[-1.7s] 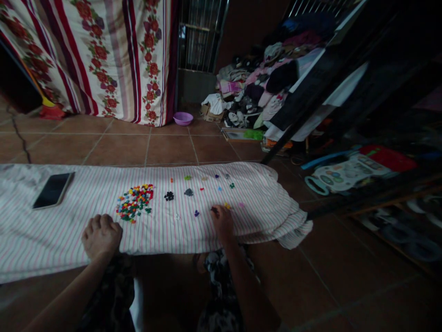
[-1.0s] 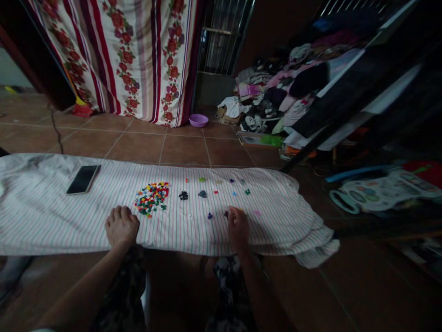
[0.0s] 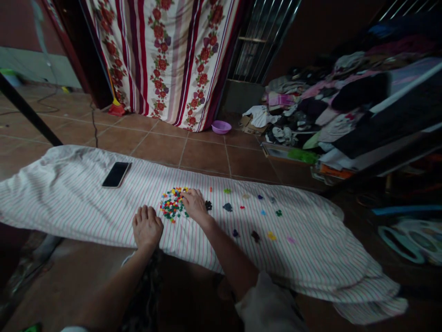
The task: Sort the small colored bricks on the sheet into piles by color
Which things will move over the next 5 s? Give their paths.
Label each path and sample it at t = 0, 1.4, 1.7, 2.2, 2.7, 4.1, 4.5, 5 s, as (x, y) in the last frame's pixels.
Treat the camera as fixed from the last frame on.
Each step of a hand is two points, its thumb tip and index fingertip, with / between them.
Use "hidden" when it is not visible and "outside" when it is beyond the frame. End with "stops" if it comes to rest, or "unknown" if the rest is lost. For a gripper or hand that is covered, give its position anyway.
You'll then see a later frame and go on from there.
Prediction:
small brown brick: hidden hidden hidden hidden (177, 195) (254, 235) stops
right hand: (184, 198)/(180, 195) (182, 192)/(180, 193) (181, 192)/(180, 192) (180, 193)/(180, 194) (179, 198)/(176, 196) (261, 237)/(253, 232) (255, 240)/(253, 231) (254, 240)/(251, 231)

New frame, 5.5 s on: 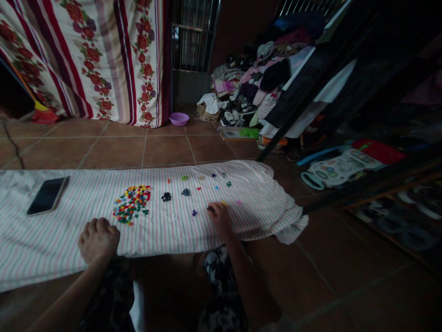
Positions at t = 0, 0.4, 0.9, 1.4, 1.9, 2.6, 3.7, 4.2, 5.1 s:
small red brick: hidden hidden hidden hidden hidden (147, 192) (197, 185) (200, 187) hidden
right hand: (210, 211)/(207, 207) (209, 211)/(207, 206) (208, 211)/(208, 206) (211, 205)/(210, 203) (162, 202)/(157, 201) (149, 198)/(147, 195) (199, 186)/(194, 186) (202, 189)/(197, 188) (193, 185)/(191, 185)

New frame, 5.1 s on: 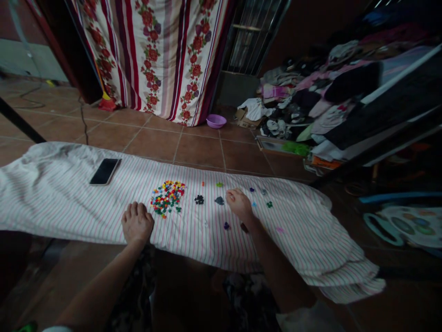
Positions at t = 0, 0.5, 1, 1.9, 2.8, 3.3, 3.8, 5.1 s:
small tan brick: hidden hidden hidden hidden (181, 194) (182, 192) (230, 184) (237, 187)
right hand: (228, 196)/(225, 194) (193, 196)/(189, 196) (184, 198)/(178, 196) (182, 199)/(178, 195) (182, 200)/(180, 200) (185, 197)/(182, 197) (231, 186)/(227, 184) (241, 189)/(235, 186)

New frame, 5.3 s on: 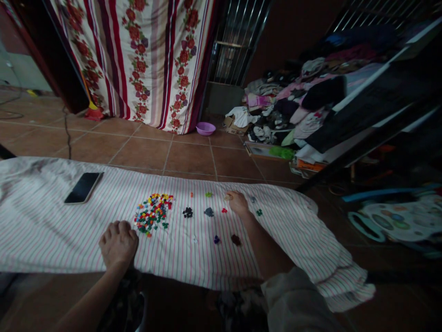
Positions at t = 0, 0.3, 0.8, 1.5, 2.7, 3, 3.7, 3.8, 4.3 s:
small red brick: hidden hidden hidden hidden (160, 197) (164, 197) (182, 200) (198, 200) (229, 211)
right hand: (231, 198)/(225, 195) (231, 197)/(226, 193) (195, 194)/(190, 193) (165, 202)/(162, 202) (162, 199)/(161, 198) (167, 199)/(165, 198) (184, 203)/(180, 201) (199, 203)/(195, 200) (232, 213)/(226, 210)

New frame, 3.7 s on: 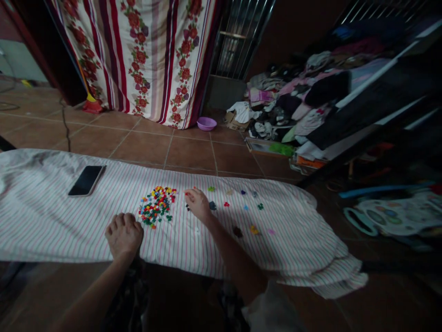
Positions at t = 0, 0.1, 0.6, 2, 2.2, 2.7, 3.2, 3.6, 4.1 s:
small red brick: (186, 194) (201, 194) (232, 205) stops
right hand: (188, 196)/(184, 195) (202, 196)/(198, 194) (234, 207)/(228, 204) (191, 201)/(185, 202) (182, 196)/(177, 197) (179, 193)/(175, 192) (177, 193)/(174, 192) (175, 195)/(171, 196) (177, 190)/(173, 189)

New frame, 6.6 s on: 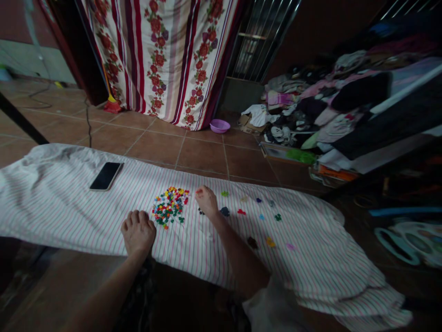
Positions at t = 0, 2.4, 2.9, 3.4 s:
small orange brick: (198, 192) (208, 193) stops

